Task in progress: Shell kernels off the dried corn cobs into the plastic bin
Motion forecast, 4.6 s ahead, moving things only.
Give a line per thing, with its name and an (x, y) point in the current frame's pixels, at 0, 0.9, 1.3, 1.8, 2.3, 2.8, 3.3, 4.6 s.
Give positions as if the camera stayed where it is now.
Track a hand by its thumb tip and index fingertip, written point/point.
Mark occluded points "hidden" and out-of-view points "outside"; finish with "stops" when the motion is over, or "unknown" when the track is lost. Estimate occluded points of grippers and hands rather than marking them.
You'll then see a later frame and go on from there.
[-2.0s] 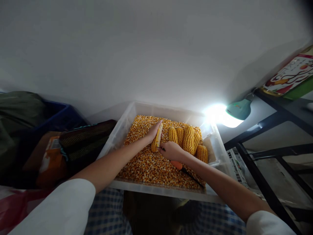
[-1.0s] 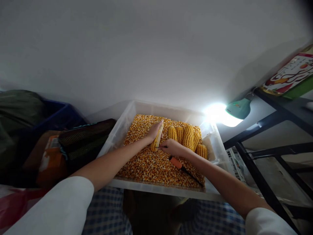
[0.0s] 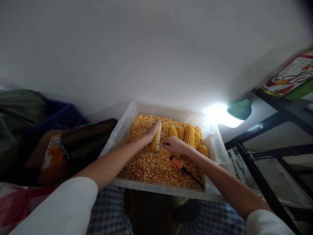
partly shelled corn cob: (156, 137) (163, 141) (157, 138) stops
left hand: (160, 120)/(161, 128) (174, 133)/(169, 137) (161, 121)/(162, 129) (161, 122)/(162, 130) (162, 122)/(162, 130) (162, 122)/(163, 130) (164, 124)/(164, 131) (164, 125)/(164, 131)

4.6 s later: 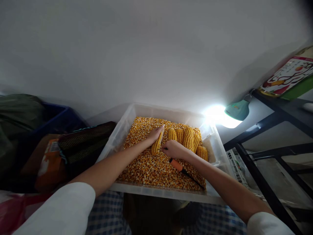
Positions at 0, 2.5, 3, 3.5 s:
partly shelled corn cob: (157, 141) (157, 134) stops
right hand: (163, 150)/(164, 153) (162, 137)/(166, 140) (162, 137)/(160, 141) (162, 135)/(161, 140)

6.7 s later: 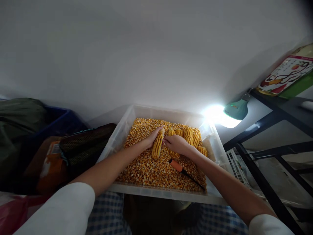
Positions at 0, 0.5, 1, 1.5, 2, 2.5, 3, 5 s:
small thin metal pick: hidden hidden hidden (162, 147) (162, 149) (164, 146) (167, 139) hidden
right hand: (164, 141)/(167, 143) (163, 143)/(165, 145) (162, 145)/(165, 146) (160, 149)/(165, 149) (160, 151)/(165, 152) (164, 148)/(164, 147) (169, 141)/(171, 143) (168, 145)/(169, 146)

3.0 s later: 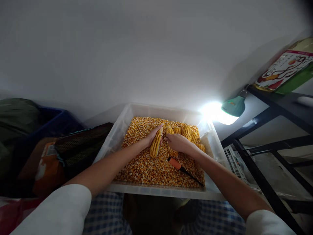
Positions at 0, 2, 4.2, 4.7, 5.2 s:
left hand: (161, 126)/(163, 137) (166, 130)/(168, 134) (167, 129)/(167, 135) (158, 122)/(160, 129) (158, 123)/(161, 130)

